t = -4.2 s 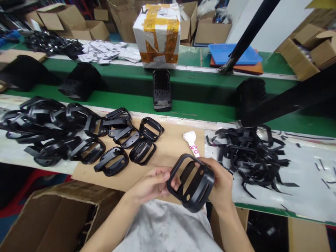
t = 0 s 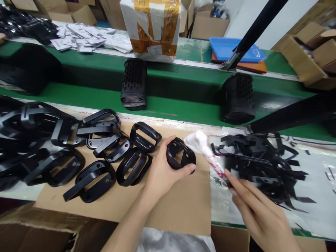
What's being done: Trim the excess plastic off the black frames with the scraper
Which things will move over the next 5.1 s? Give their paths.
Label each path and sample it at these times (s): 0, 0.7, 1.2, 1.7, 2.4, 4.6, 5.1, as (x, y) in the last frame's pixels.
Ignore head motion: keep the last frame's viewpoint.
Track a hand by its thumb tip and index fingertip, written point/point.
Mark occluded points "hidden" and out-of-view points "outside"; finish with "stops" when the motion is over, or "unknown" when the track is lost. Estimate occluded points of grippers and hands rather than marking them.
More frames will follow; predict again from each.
black plastic frame with handle: (181, 155) (176, 156) (177, 157) (176, 160) (212, 222) outside hidden
white-wrapped scraper tool with black handle: (216, 165) (203, 165) (211, 163) (223, 164) (199, 171) stops
left hand: (191, 165)/(175, 138) (185, 164)/(171, 141) (184, 166)/(172, 142) (185, 171)/(172, 144) outside/(217, 207) outside unknown
right hand: (233, 193)/(225, 172) (224, 189)/(211, 170) (231, 188)/(219, 169) (234, 188)/(229, 168) (236, 201)/(220, 172) unknown

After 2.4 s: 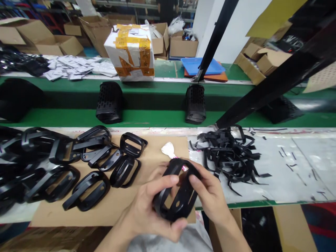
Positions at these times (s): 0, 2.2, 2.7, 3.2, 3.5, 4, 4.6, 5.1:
black plastic frame with handle: (177, 190) outside hidden hidden hidden hidden hidden hidden
black plastic frame with handle: (133, 145) (133, 145) (133, 145) (133, 145) (134, 144) (144, 150) (170, 160) (168, 156)
thin black plastic strap: hidden hidden hidden hidden hidden (207, 147) (180, 157) (174, 161)
left hand: (186, 220)/(171, 174) outside unknown

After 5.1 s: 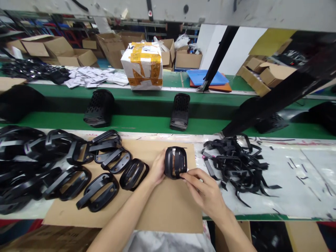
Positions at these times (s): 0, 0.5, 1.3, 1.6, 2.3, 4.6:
black plastic frame with handle: (176, 162) (172, 164) (181, 175) (185, 179) (193, 184) (179, 174)
thin black plastic strap: (182, 167) (175, 169) (175, 161) (172, 176) (178, 183) (170, 162)
right hand: (189, 180)/(180, 176) (182, 181)/(170, 176) (180, 187)/(196, 158) (179, 186)/(189, 157) (195, 192)/(191, 156) (173, 187)/(174, 161)

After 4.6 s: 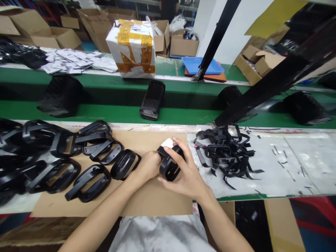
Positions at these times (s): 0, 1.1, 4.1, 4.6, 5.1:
black plastic frame with handle: (171, 162) (169, 154) (173, 151) (170, 151) (171, 157)
white-wrapped scraper tool with black handle: (168, 144) (200, 180) (177, 180) (184, 171) (194, 158)
thin black plastic strap: (162, 152) (161, 149) (165, 147) (155, 140) (160, 150)
left hand: (166, 161)/(166, 164) (158, 151)/(158, 151) (161, 149)/(159, 150) (168, 149)/(170, 153) unknown
right hand: (163, 175)/(164, 150) (202, 188)/(198, 184) (184, 194)/(191, 177) unknown

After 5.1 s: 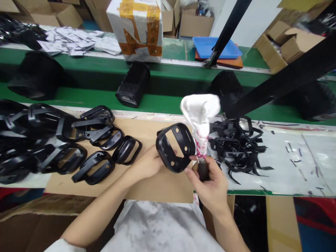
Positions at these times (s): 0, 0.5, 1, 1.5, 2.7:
white-wrapped scraper tool with black handle: (201, 150) (189, 142) (188, 131) hidden (188, 174)
thin black plastic strap: (164, 140) (168, 151) (171, 140) stops
right hand: (187, 167)/(191, 159) (181, 152)/(183, 157) (184, 143)/(183, 145) unknown

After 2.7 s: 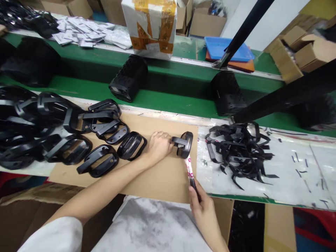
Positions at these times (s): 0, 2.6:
black plastic frame with handle: (184, 145) (185, 180)
white-wrapped scraper tool with black handle: (191, 175) (189, 142)
thin black plastic strap: (177, 141) (161, 171)
left hand: (170, 142)/(170, 142) (185, 149)/(176, 160)
right hand: (192, 189)/(191, 179) (197, 169)/(189, 154)

